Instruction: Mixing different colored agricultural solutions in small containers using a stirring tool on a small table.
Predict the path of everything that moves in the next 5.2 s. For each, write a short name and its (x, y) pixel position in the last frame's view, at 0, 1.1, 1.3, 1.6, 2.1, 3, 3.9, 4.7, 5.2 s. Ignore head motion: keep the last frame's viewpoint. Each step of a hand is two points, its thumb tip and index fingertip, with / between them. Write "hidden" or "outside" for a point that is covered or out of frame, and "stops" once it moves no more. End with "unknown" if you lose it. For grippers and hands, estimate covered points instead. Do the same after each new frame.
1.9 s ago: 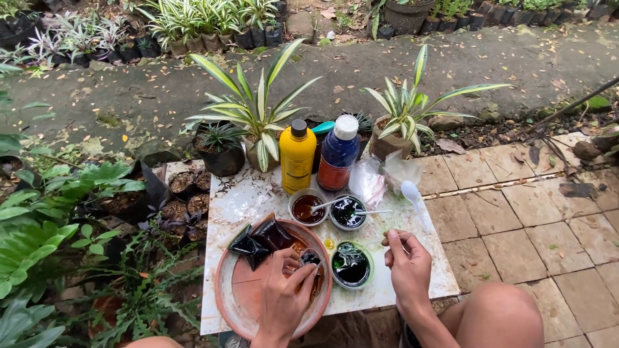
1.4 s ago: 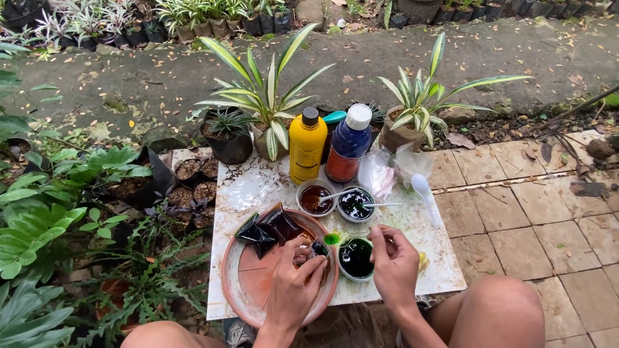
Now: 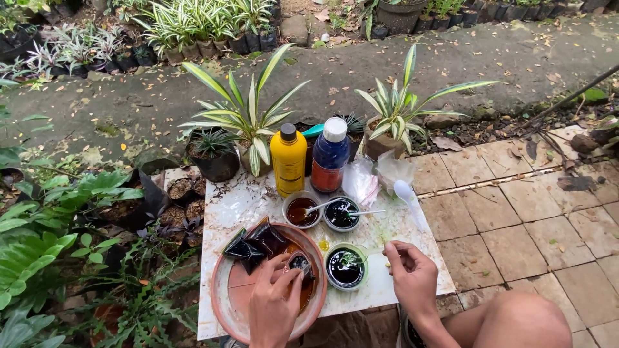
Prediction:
clear plastic spoon: (367, 254) (364, 254) (363, 252) (364, 251) (370, 255) (361, 253) (361, 261) (368, 247) (342, 245)
right hand: (388, 247)/(385, 246) (383, 245)/(378, 248) (381, 244)/(377, 246) (383, 242)/(379, 245) (389, 247)/(388, 246) (374, 244)/(373, 246) (374, 253)/(373, 254) (391, 235)/(388, 237) (365, 233)/(360, 238)

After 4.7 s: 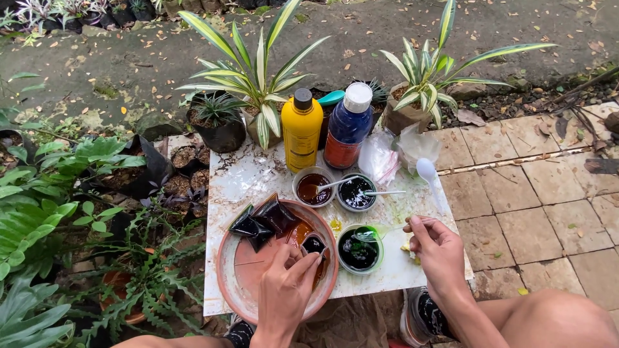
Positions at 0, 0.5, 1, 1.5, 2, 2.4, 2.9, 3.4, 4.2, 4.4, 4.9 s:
clear plastic spoon: (385, 230) (357, 228) (333, 238) (355, 225) (377, 237) (376, 240) (374, 243) (380, 239) (360, 227) (344, 232) (347, 230)
right hand: (412, 219)/(407, 220) (384, 216)/(377, 221) (345, 241)/(341, 233) (380, 223)/(374, 218) (397, 226)/(391, 228) (394, 230)/(388, 234) (386, 234)/(384, 235) (399, 228)/(396, 230) (387, 215)/(380, 218) (368, 222)/(362, 225) (370, 230)/(366, 225)

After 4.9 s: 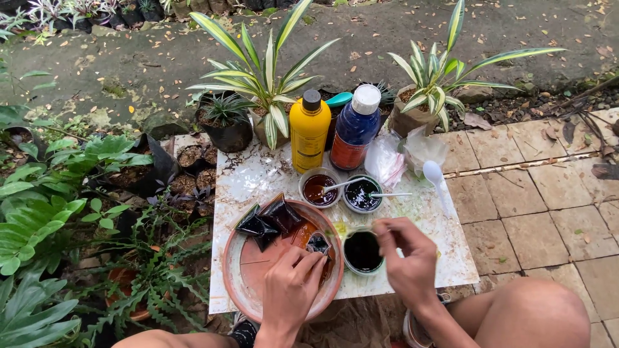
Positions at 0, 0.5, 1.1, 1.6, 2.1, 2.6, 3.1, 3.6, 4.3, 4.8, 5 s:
clear plastic spoon: (354, 230) (381, 239) (380, 243) (387, 235) (357, 227) (331, 243) (375, 228) (382, 236) (380, 241) (392, 234) (389, 228)
right hand: (376, 231)/(372, 226) (398, 230)/(394, 232) (395, 235)/(392, 235) (410, 224)/(405, 225) (381, 217)/(375, 219) (344, 247)/(338, 237) (397, 217)/(392, 219) (396, 228)/(392, 229) (394, 231)/(390, 232) (415, 221)/(409, 226) (415, 217)/(407, 223)

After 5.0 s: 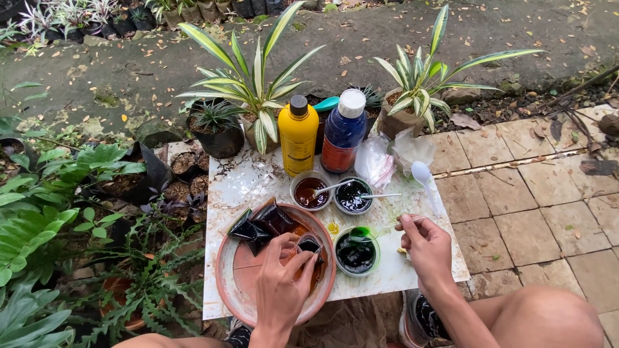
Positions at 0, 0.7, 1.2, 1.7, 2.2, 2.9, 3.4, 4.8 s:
clear plastic spoon: (379, 228) (341, 230) (335, 234) (372, 234) (373, 246) stops
left hand: (315, 259)/(311, 257) (317, 261)/(313, 257) (315, 261)/(312, 258) (315, 261)/(310, 257) (315, 260)/(311, 257) (315, 265)/(312, 259) (311, 268)/(311, 253) (301, 254)/(295, 219)
right hand: (404, 217)/(397, 223) (363, 217)/(356, 222) (358, 230)/(354, 226) (387, 226)/(383, 229) (381, 235)/(400, 216) (323, 259)/(319, 251) (322, 258)/(321, 252) (316, 254)/(317, 248)

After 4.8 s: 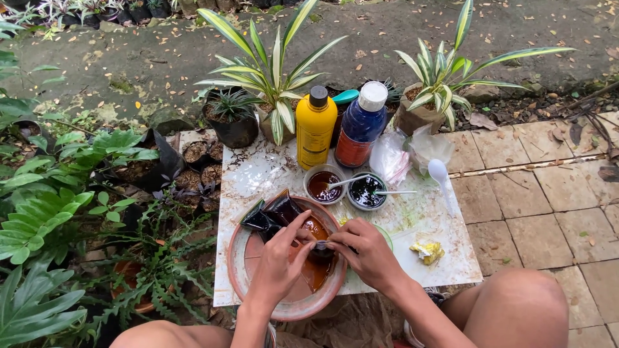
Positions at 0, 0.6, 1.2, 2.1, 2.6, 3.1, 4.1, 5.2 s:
left hand: (313, 245)/(309, 209) (320, 248)/(315, 216) (319, 249)/(314, 215) (317, 248)/(311, 222) (322, 250)/(315, 225) (323, 256)/(322, 243) (321, 254)/(321, 248) (321, 257)/(320, 252)

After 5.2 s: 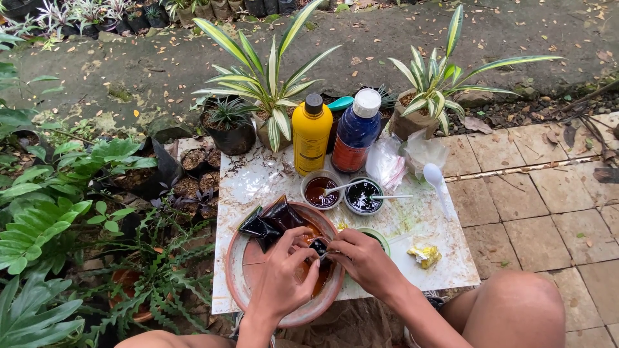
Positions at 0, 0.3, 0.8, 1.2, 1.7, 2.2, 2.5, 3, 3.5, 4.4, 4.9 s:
clear plastic spoon: hidden hidden hidden hidden (383, 242) (385, 243) (380, 242) (385, 238) (385, 231) (346, 232) (382, 231)
right hand: (328, 256)/(328, 250) (328, 256)/(328, 250) (328, 258)/(326, 247) (328, 263)/(323, 244) (390, 219)/(397, 209) (387, 234)/(394, 236) (382, 234)/(383, 233) (401, 223)/(399, 227) (406, 215)/(403, 218) (367, 228)/(362, 221) (402, 217)/(398, 223)

